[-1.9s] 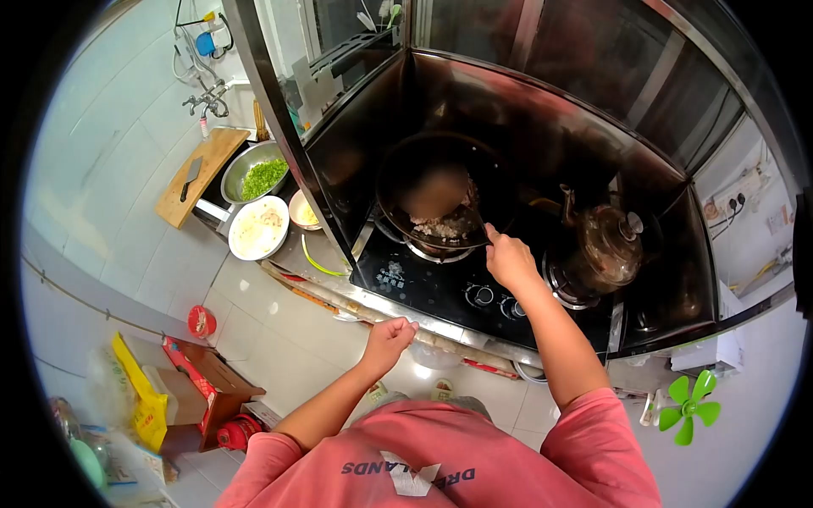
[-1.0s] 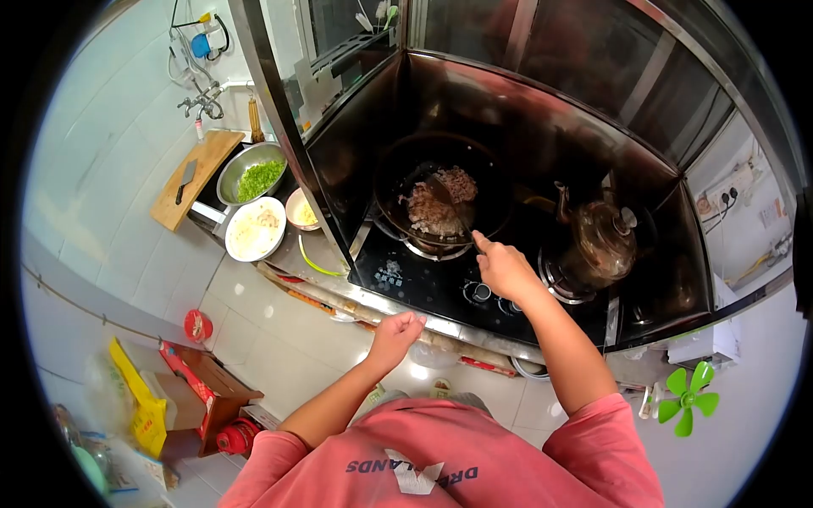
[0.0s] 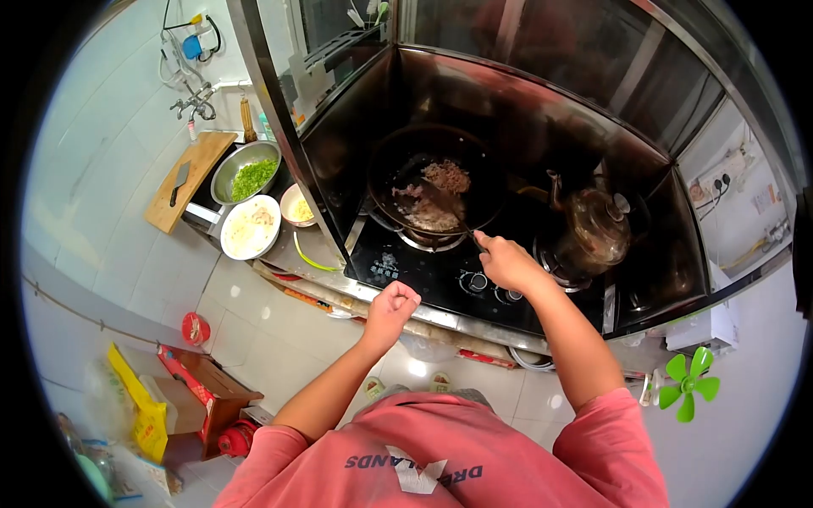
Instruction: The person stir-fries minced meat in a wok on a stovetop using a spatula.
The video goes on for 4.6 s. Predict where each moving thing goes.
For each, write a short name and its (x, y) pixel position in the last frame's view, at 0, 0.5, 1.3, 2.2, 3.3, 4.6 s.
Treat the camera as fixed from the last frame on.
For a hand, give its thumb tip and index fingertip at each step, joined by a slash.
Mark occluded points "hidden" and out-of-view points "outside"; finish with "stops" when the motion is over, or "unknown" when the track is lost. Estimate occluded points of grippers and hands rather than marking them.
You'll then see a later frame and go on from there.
metal spatula: (453, 217) (443, 219) (465, 196) (480, 193) (476, 205) (461, 206)
left hand: (419, 299)/(414, 300) (421, 303)/(406, 326) (455, 336)/(430, 352) (462, 331)/(439, 352) (441, 326)/(413, 342) (431, 333)/(406, 354)
right hand: (483, 257)/(478, 230) (480, 259)/(472, 234) (489, 231)/(482, 213) (506, 231)/(500, 208) (494, 224)/(489, 213) (473, 212)/(471, 218)

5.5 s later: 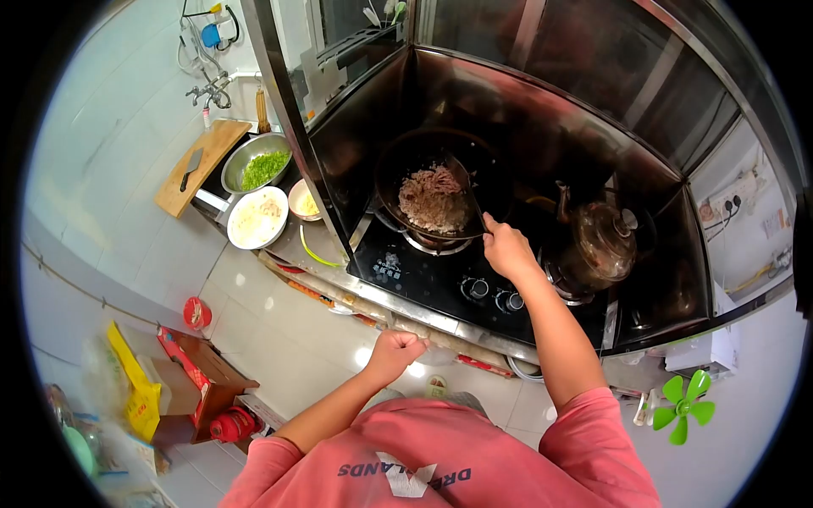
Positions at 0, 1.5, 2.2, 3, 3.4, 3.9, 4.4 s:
metal spatula: (474, 199) (459, 215) (449, 207) (445, 214) (462, 205) (455, 225) (449, 223)
left hand: (427, 341)/(402, 360) (437, 319)/(411, 335) (394, 219)/(395, 240) (400, 232)/(396, 228) stops
right hand: (486, 236)/(487, 214) (485, 249)/(472, 224) (461, 234)/(460, 227) (476, 241)/(469, 231) (480, 234)/(476, 217) (487, 253)/(478, 244) (487, 255)/(472, 240)

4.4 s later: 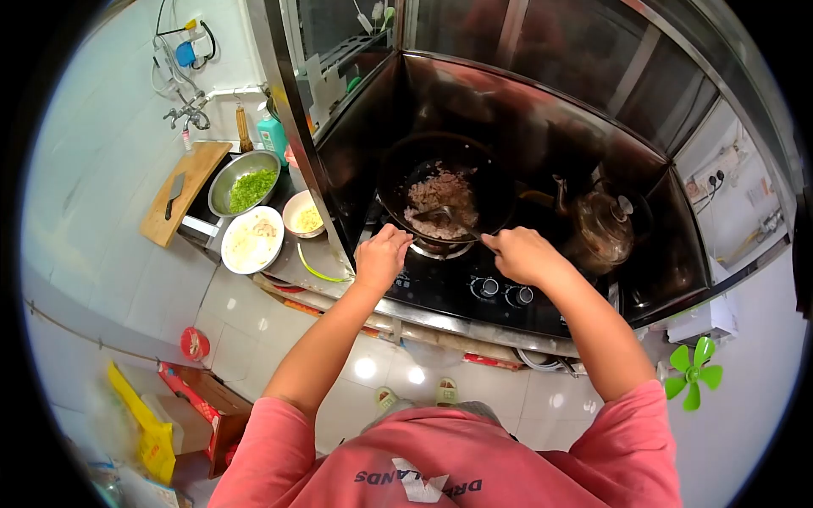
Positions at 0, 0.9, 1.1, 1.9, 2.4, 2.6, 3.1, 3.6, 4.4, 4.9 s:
metal spatula: (464, 227) (458, 216) (466, 226) (467, 216) (483, 224) (464, 219) (480, 217) (454, 217) (475, 217) (459, 226)
right hand: (504, 255)/(487, 242) (482, 253)/(476, 241) (498, 262)/(488, 249) (502, 243)/(485, 230) (497, 231)/(498, 242) (472, 220)/(471, 234) (486, 224)/(495, 239) (479, 252)/(483, 248) (498, 258)/(499, 252) (495, 265)/(492, 255)

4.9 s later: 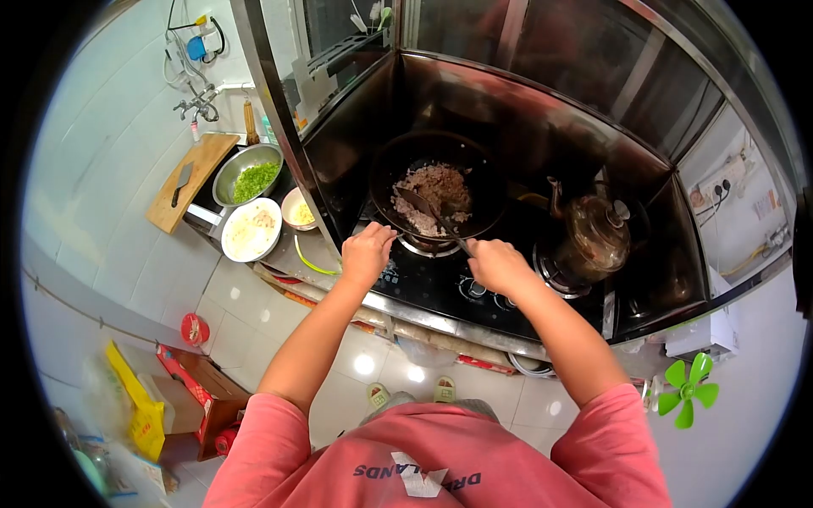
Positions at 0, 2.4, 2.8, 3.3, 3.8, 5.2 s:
metal spatula: (442, 224) (468, 216) (468, 215) (462, 222) (456, 219) (470, 227)
right hand: (476, 264)/(475, 253) (486, 247)/(486, 232) (492, 252)/(490, 235) (497, 250)/(486, 235) (495, 246)/(485, 238) (509, 237)/(511, 234)

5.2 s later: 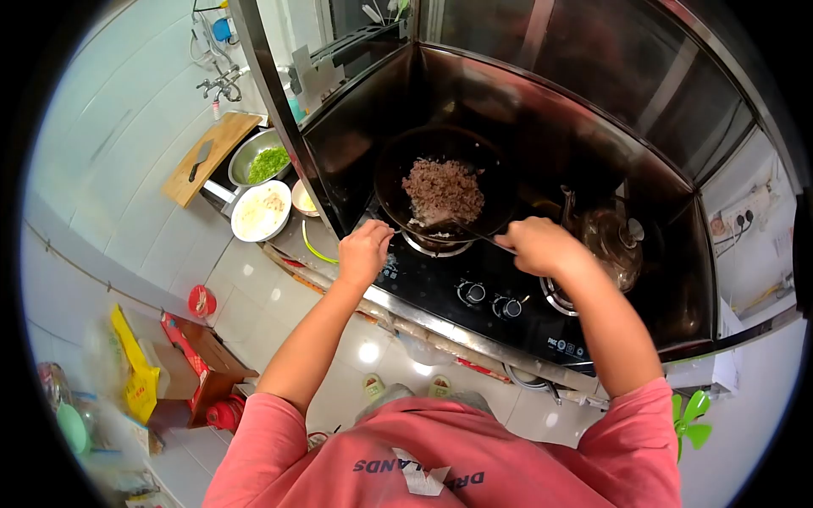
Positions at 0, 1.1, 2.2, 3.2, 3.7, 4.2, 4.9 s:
metal spatula: (467, 231) (465, 211) (443, 224) (444, 205) (480, 195) (455, 208) (457, 215)
minced meat: (442, 192) (427, 186) (435, 197) (429, 204) (443, 198) (433, 198) (433, 198)
right hand: (507, 246)/(510, 243) (475, 229)/(476, 233) (485, 263)/(471, 240) (471, 247)/(464, 220) (495, 239)/(492, 211) (474, 248)/(466, 221) (486, 252)/(479, 240)

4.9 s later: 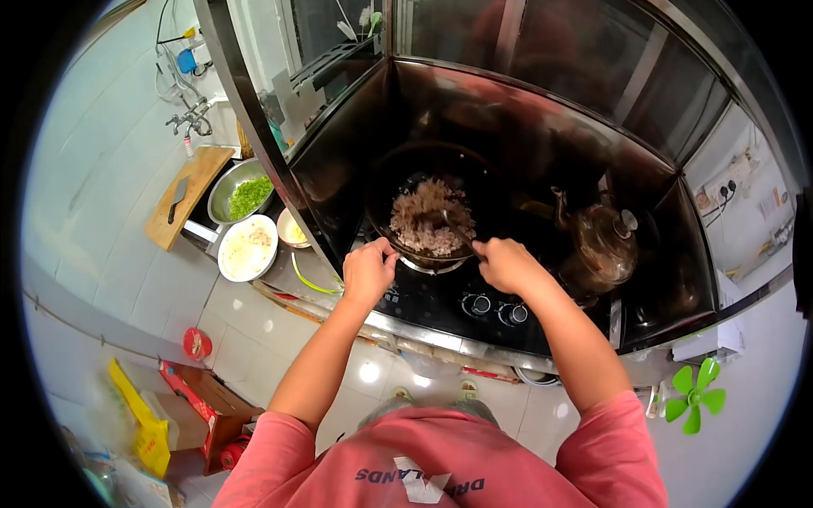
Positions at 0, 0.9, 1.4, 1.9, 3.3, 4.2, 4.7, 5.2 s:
metal spatula: (457, 232) (464, 239) (469, 250) (433, 235) (472, 234) (494, 212) (469, 229) (482, 245)
left hand: (395, 256)/(387, 255) (389, 253)/(386, 252) (368, 260)/(375, 248) (385, 261)/(391, 248) (467, 283)/(466, 277) (504, 290)/(500, 290) (498, 300)/(494, 298) (511, 297)/(507, 289)
right hand: (492, 266)/(483, 254) (513, 275)/(495, 253) (517, 275)/(501, 257) (468, 271)/(459, 258) (511, 256)/(499, 248) (508, 229)/(507, 236) (501, 265)/(493, 241) (512, 279)/(503, 254)

